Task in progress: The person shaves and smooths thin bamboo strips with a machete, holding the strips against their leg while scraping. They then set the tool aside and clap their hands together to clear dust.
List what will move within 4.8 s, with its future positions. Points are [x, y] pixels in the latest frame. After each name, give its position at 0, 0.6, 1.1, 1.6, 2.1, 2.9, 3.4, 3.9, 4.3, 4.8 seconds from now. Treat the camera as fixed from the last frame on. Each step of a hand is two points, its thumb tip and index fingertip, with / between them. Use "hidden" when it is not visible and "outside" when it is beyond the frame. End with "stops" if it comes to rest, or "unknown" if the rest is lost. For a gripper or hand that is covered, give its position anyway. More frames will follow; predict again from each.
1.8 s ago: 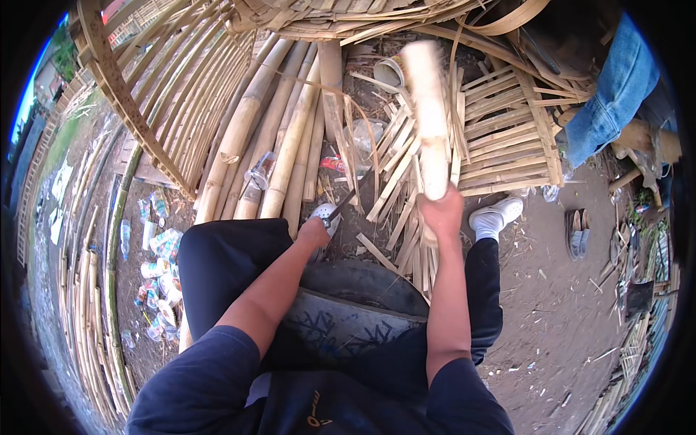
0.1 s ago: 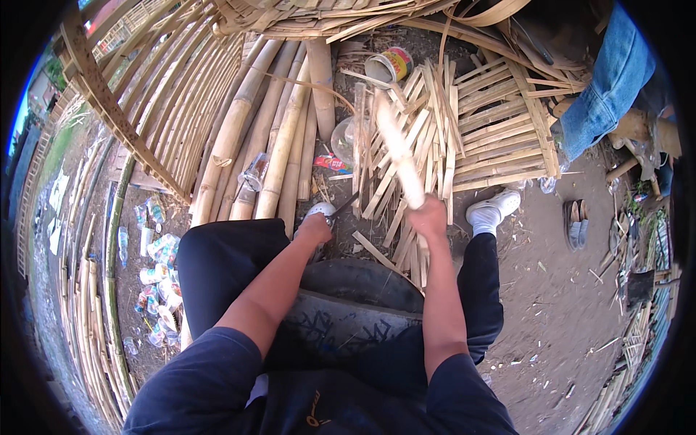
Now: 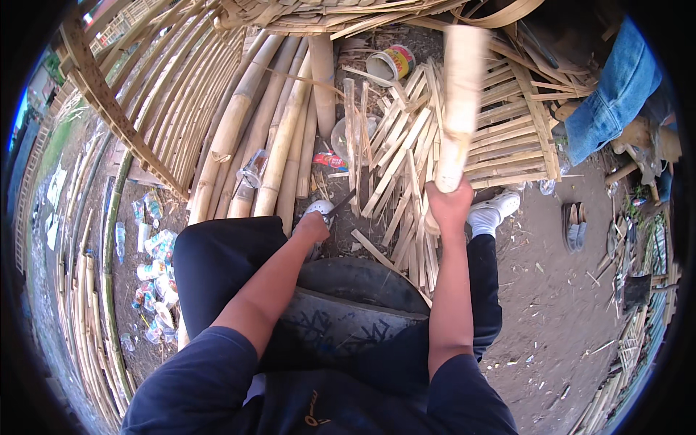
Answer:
machete: [340, 206] [346, 208] [353, 212] [353, 212] [353, 212] [352, 224] [354, 216] [355, 215] [357, 214] [353, 220]
thick wooden club: [458, 120] [394, 210] [399, 209] [400, 213] [393, 215] [388, 228] stops
thin bamboo strip: [364, 133] [364, 133] [367, 143] [345, 182] [320, 229] [316, 243] [410, 202] hidden hidden hidden
thin bamboo strip: [350, 136] [350, 136] [350, 144] [325, 168] [293, 200] [305, 215] [310, 221] [316, 221] [292, 204] [373, 185]
left hand: [323, 231]/[317, 223] [326, 235]/[322, 227] [330, 237]/[327, 231] [331, 237]/[328, 232] [335, 231]/[337, 214] [330, 239]/[334, 220] [326, 244]/[332, 220] [326, 244]/[328, 220] [330, 237]/[331, 220] [326, 240]/[324, 233]
right hand: [430, 184]/[438, 176] [408, 242]/[418, 234] [416, 228]/[426, 222] [415, 244]/[423, 236] [415, 245]/[425, 237] [335, 267]/[330, 243] [416, 208]/[421, 199] [416, 214]/[426, 209] [284, 219]/[289, 196] [384, 173]/[393, 163]

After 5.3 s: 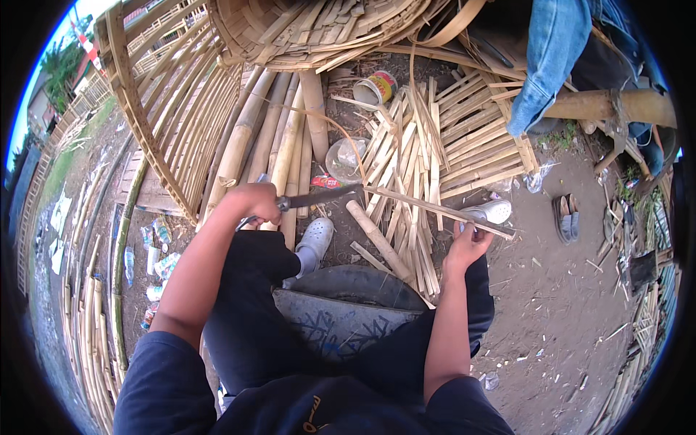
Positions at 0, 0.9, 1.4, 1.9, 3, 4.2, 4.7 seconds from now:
machete: [315, 198] [315, 129] [325, 130] [337, 143] [373, 115] [353, 118] [351, 168]
thin bamboo strip: [437, 210] [383, 206] [385, 206] [378, 220] [366, 211] [361, 199] [348, 195]
left hand: [277, 224]/[265, 220] [335, 173]/[328, 179] [349, 173]/[347, 178] [354, 208]/[352, 209] [349, 200]/[348, 190] [338, 206]/[328, 202] [329, 230]/[314, 230]
right hand: [468, 220]/[482, 215] [446, 241]/[444, 241] [438, 247]/[435, 245] [434, 249]/[429, 247] [405, 231]/[405, 234] [359, 204]/[367, 193] [346, 198]/[356, 187]

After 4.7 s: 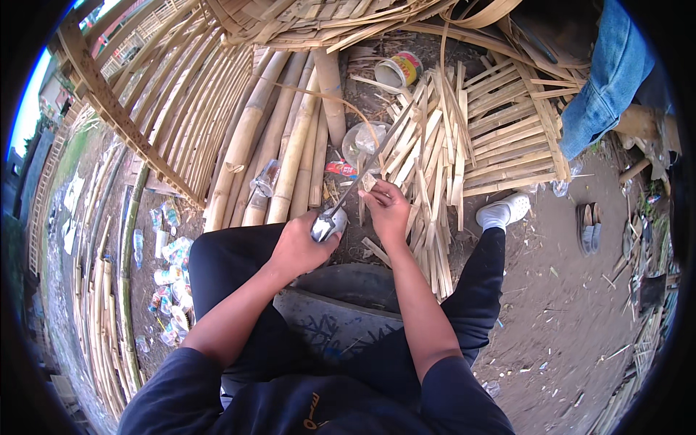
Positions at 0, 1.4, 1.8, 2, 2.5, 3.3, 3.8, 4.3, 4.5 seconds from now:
machete: [369, 164] [340, 167] [340, 162] [340, 164] [343, 161] [356, 172] [344, 200] stops
thick wooden club: hidden [394, 227] [429, 176] [413, 172] [564, 63] [456, 81] [264, 125] [271, 138] [270, 133]
thin bamboo strip: [365, 190] [343, 190] [339, 191] [340, 194] [337, 194] [344, 209] [342, 219] stops
left hand: [339, 234]/[323, 232] [304, 221]/[302, 226] [304, 219]/[301, 222] [305, 220]/[303, 224] [305, 222]/[302, 219] [309, 225]/[306, 221] [305, 237]/[303, 234] [303, 237]/[303, 234] [305, 232]/[308, 222]
right hand: [362, 194]/[374, 182] [409, 260]/[419, 256] [428, 252]/[437, 243] [433, 251]/[442, 239] [462, 209]/[470, 198] [421, 199]/[436, 189] [359, 178]/[359, 143] [358, 188]/[355, 156] [357, 180]/[356, 150]

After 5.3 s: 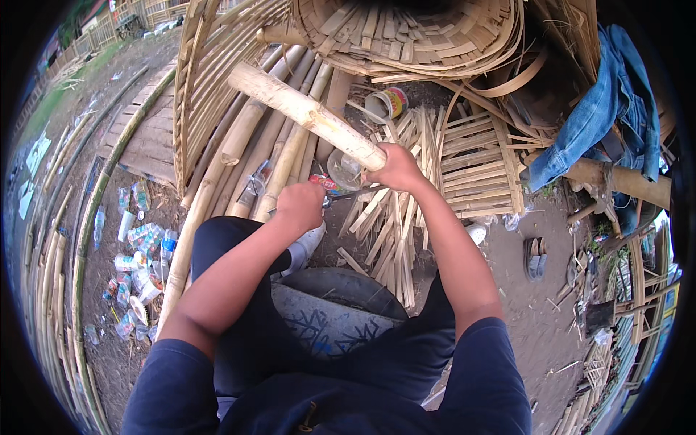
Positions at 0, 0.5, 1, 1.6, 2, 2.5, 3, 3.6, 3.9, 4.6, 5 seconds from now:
machete: [353, 194] [362, 181] [358, 184] [332, 212] [317, 228] [285, 173] [261, 169] [264, 171] [284, 162] [360, 182] [361, 200]
thick wooden club: [313, 116] [423, 143] [404, 222] [391, 242] [421, 219] [379, 243] [375, 240] [371, 237] [375, 236] [380, 234] [382, 242]
thin bamboo strip: [350, 215] [352, 208] [353, 211] [331, 187] [289, 228] [292, 229] [284, 226] [288, 230] [299, 223] [340, 226] [344, 238]
left hand: [317, 211]/[311, 203] [306, 191]/[305, 183] [305, 195]/[303, 185] [299, 212]/[299, 205] [278, 223]/[277, 216] [244, 187]/[240, 182] [228, 193]/[223, 187] [233, 193]/[226, 192] [254, 187]/[241, 186] [322, 197]/[304, 190] [317, 215]/[303, 201]
right hand: [366, 181]/[371, 159] [412, 215]/[417, 209] [401, 285]/[407, 283] [397, 297]/[408, 293] [402, 274]/[402, 275] [371, 271]/[371, 274] [365, 264]/[365, 268] [362, 264]/[362, 266] [365, 261]/[364, 264] [369, 261]/[367, 263] [371, 265]/[369, 268]

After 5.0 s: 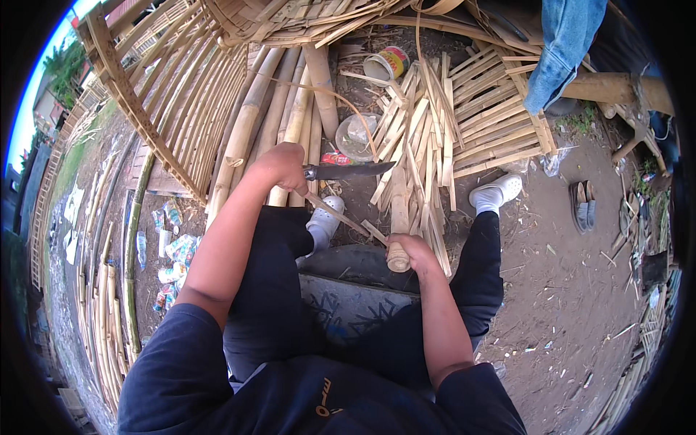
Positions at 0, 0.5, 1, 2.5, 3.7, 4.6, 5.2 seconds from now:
machete: [348, 171] [341, 184] [354, 190] [353, 219] [353, 180] [322, 189] [318, 198]
thick wooden club: [399, 211] [418, 208] [467, 120] [435, 122] stops
thin bamboo strip: [337, 214] [334, 218] [338, 219] hidden [344, 243] [334, 209] [342, 186]
left hand: [304, 196]/[286, 185] [300, 202]/[282, 192] [311, 202]/[303, 189] [345, 240]/[335, 230] [329, 260]/[331, 266] [316, 220]/[322, 234] [325, 204]/[332, 235]
right hand: [386, 238]/[387, 240] [413, 235]/[417, 226] [464, 147]/[483, 142] [367, 217]/[358, 214] [388, 229]/[395, 231] [351, 222]/[358, 231] [355, 227]/[370, 227]

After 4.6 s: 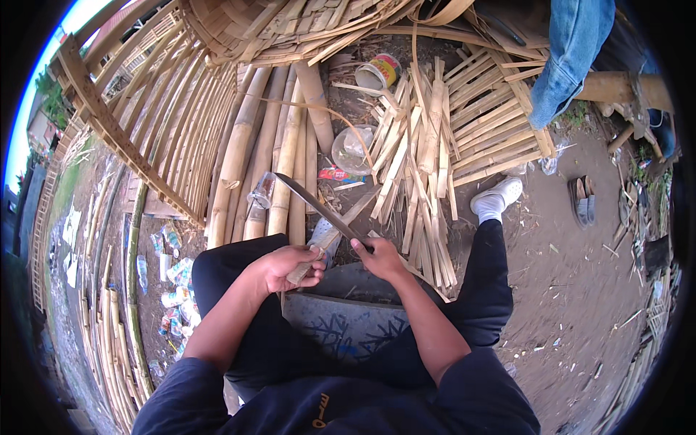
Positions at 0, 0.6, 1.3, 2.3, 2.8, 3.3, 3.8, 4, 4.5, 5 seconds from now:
machete: [321, 210] [318, 220] [359, 163] [360, 197] [447, 240] [412, 172] [387, 180] [390, 178] [408, 181] [411, 191]
thin bamboo strip: [336, 232] [343, 209] [331, 203] [358, 206] [347, 198] [326, 179] [352, 203] [357, 212] [367, 224] [372, 238]
left hand: [318, 245]/[325, 258] [326, 229]/[335, 260] [314, 220]/[324, 247] [329, 235]/[335, 265] [318, 230]/[322, 255] [303, 217]/[311, 240] [331, 230]/[337, 250] [333, 235]/[338, 257] [338, 254]/[328, 261] [339, 265]/[335, 275]
right hand: [353, 242]/[360, 249] [358, 247]/[373, 245] [391, 194]/[411, 214] [395, 212]/[411, 217] [437, 231]/[439, 234] [430, 225]/[437, 229] [413, 219]/[429, 225] [414, 216]/[425, 228] [423, 207]/[426, 225] [419, 213]/[421, 232]

